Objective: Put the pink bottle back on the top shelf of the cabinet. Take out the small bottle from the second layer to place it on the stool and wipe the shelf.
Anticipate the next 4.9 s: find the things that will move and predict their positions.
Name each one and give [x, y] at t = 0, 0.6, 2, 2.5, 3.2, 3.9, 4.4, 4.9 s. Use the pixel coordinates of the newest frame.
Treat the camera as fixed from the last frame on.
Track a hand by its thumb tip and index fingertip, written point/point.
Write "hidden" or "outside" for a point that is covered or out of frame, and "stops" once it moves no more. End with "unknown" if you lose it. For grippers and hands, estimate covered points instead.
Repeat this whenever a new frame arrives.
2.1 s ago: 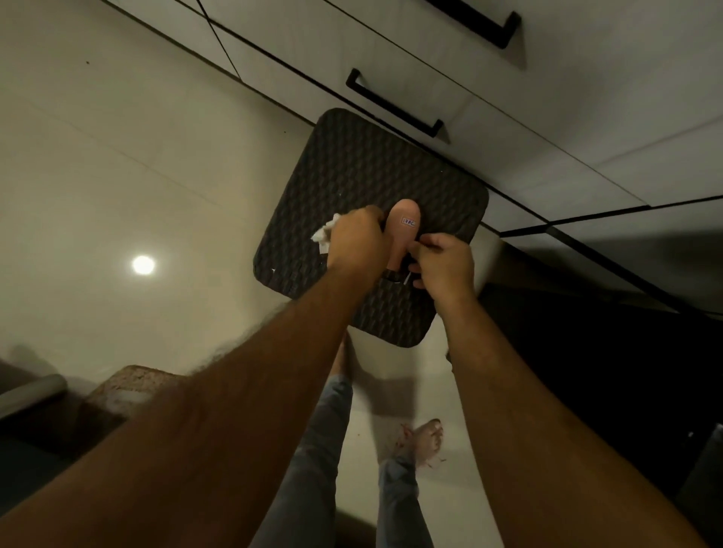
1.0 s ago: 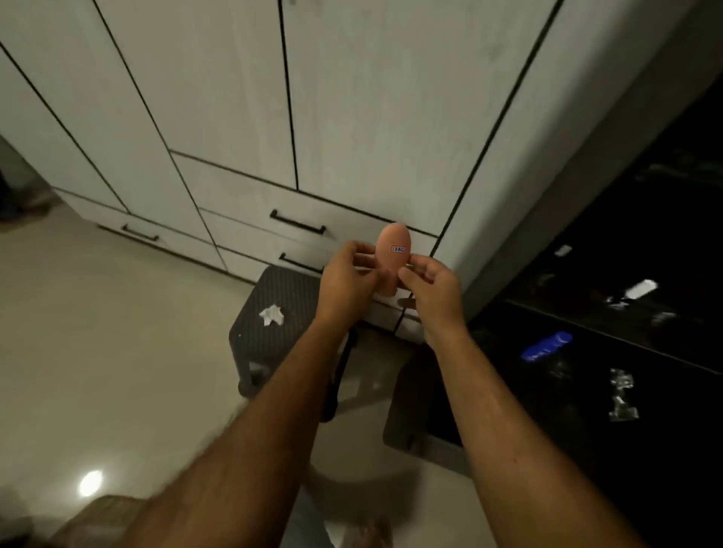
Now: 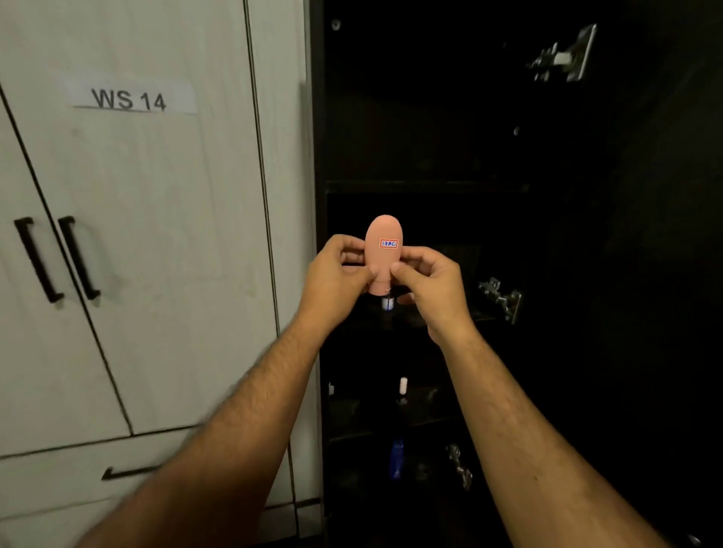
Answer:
pink bottle: [383, 253] [446, 130] [421, 144] [421, 144] [421, 144] [421, 144] [421, 144] hidden
small black-capped bottle with blue label: [387, 301] [387, 301] [387, 301] [387, 301] [388, 299] [387, 295] [389, 306] [339, 374]
orange lip balm tube: [427, 292] [427, 292] [427, 292] [427, 292] [427, 291] [428, 290] [426, 294] [363, 371]
left hand: [376, 269]/[366, 246] [437, 142]/[429, 118] [416, 155]/[410, 139] [418, 128]/[409, 111] [388, 290]/[377, 276] [394, 301]/[384, 290] [401, 308]/[384, 301] [344, 376]/[348, 367]
right hand: [393, 265]/[394, 250] [452, 141]/[455, 130] [425, 152]/[430, 150] [477, 121]/[468, 124] [423, 295]/[429, 284] [423, 301]/[426, 293] [420, 303]/[418, 294] [357, 380]/[356, 376]

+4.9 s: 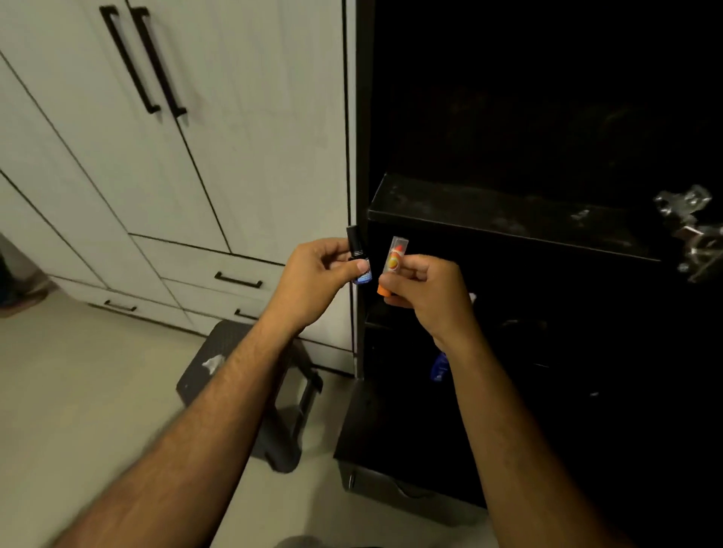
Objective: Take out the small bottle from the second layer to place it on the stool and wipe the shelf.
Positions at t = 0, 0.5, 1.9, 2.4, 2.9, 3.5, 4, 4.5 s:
small black-capped bottle with blue label: [359, 259] [256, 294] [240, 365] stops
orange lip balm tube: [392, 266] [290, 308] [259, 360] [259, 358] [254, 358] stops
crumpled white tissue: [214, 364] [214, 364] [214, 364] [214, 364] [219, 361] [234, 355] [286, 310] [376, 274]
left hand: [364, 264]/[372, 254] [263, 298]/[267, 293] [241, 367]/[240, 366] [243, 367]/[239, 366] [210, 353]/[210, 353] [220, 353]/[222, 352] [274, 314]/[276, 315] [358, 276]/[358, 274]
right hand: [383, 275]/[381, 269] [283, 317]/[282, 309] [251, 363]/[255, 363] [250, 362]/[260, 355] [248, 350]/[253, 346] [233, 347]/[235, 347] [285, 309]/[282, 310] [359, 275]/[365, 265]

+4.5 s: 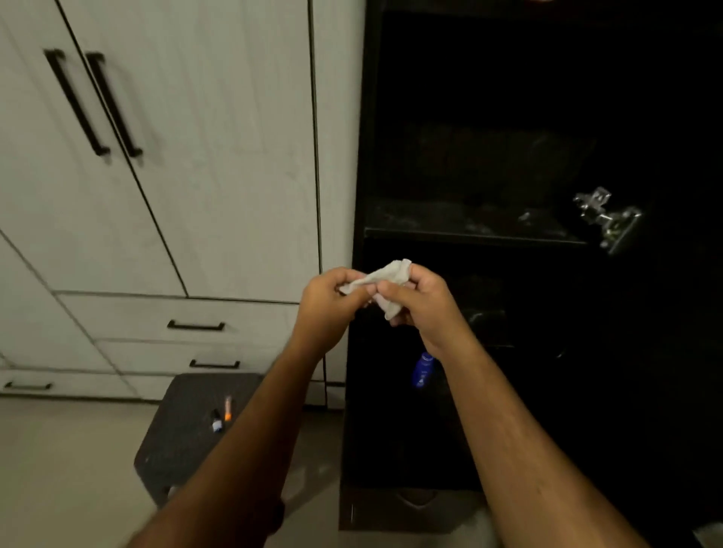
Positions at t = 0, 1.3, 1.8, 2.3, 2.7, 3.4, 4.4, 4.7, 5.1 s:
crumpled white tissue: [386, 282] [517, 215] [522, 213] [538, 213] [537, 216] [541, 202] [533, 207] [540, 206] [536, 215]
left hand: [373, 286]/[372, 284] [487, 190]/[492, 189] [495, 181]/[498, 184] [490, 190]/[492, 193] [488, 195]/[492, 197] [486, 204]/[491, 205] [485, 203]/[491, 202] [482, 199]/[486, 200] [476, 186]/[481, 189]
right hand: [377, 284]/[376, 276] [521, 220]/[515, 216] [508, 215]/[525, 212] [521, 216]/[542, 212] [521, 219]/[546, 212] [529, 203]/[523, 215] [522, 210]/[518, 215] [516, 210]/[535, 213] [528, 223]/[535, 214]

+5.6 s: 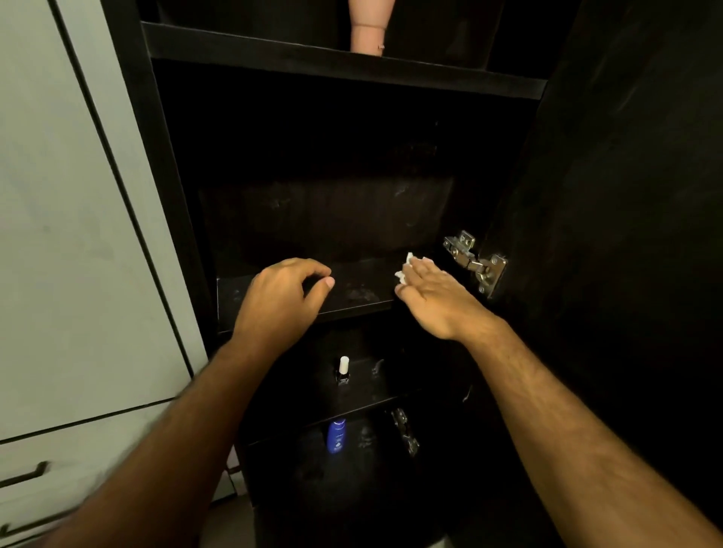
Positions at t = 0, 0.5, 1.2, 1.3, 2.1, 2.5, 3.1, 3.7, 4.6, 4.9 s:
crumpled white tissue: [406, 268] [394, 265] [372, 262] [354, 264] [348, 289] [315, 298] [320, 306] [325, 283] [348, 273] [341, 264]
left hand: [327, 275]/[326, 264] [321, 278]/[321, 269] [311, 263]/[316, 260] [304, 257]/[312, 252] [288, 286]/[297, 267] [275, 316]/[286, 289] [224, 346]/[235, 315] [223, 324]/[176, 263] [214, 312]/[174, 265] [202, 310]/[184, 269]
right hand: [400, 284]/[405, 262] [382, 289]/[387, 260] [344, 280]/[357, 269] [330, 283]/[336, 267] [353, 315]/[343, 278] [312, 333]/[308, 290] [322, 335]/[318, 291] [326, 307]/[328, 273] [347, 283]/[345, 278] [315, 284]/[336, 272]

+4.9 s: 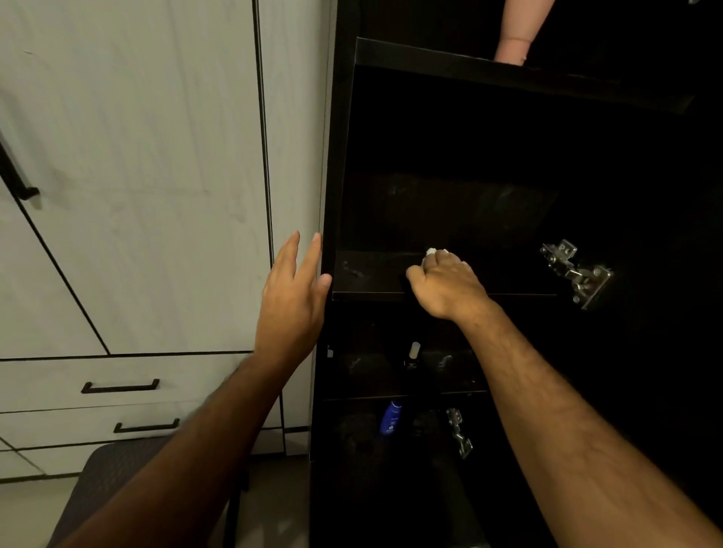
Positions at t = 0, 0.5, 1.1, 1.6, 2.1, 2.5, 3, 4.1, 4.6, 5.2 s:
crumpled white tissue: [436, 254] [364, 253] [384, 269] [340, 260] [343, 292] [374, 282] [338, 290] [427, 291] [481, 291] [497, 264]
left hand: [326, 271]/[314, 235] [314, 270]/[312, 237] [314, 270]/[312, 239] [314, 269]/[315, 243] [314, 270]/[314, 239] [306, 282]/[311, 253] [306, 285]/[311, 257] [398, 297]/[398, 259] [435, 284]/[434, 240] [447, 280]/[446, 242]
right hand: [412, 268]/[428, 261] [348, 270]/[363, 247] [385, 297]/[385, 259] [326, 307]/[329, 245] [346, 343]/[333, 269] [383, 291]/[370, 286] [338, 288]/[336, 295] [430, 302]/[427, 284] [483, 303]/[477, 284] [540, 291]/[531, 284]

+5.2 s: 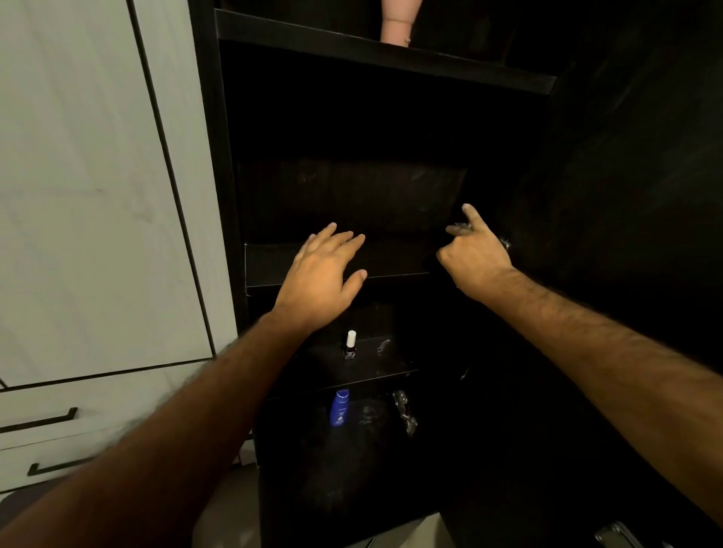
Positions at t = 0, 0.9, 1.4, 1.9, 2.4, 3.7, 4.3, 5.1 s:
crumpled white tissue: [412, 244] [431, 199] [445, 118] [462, 112] [453, 183] [441, 118] [439, 139] [390, 221]
left hand: [363, 264]/[360, 226] [354, 242]/[352, 208] [359, 224]/[361, 196] [372, 226]/[375, 200] [377, 221]/[377, 196] [369, 223]/[370, 201] [363, 223]/[363, 202] [334, 216]/[337, 199]
right hand: [454, 268]/[448, 262] [432, 194]/[433, 195] [440, 135]/[442, 129] [459, 126]/[460, 114] [420, 209]/[453, 186] [460, 116]/[456, 109] [450, 142]/[449, 130] [403, 222]/[396, 223]

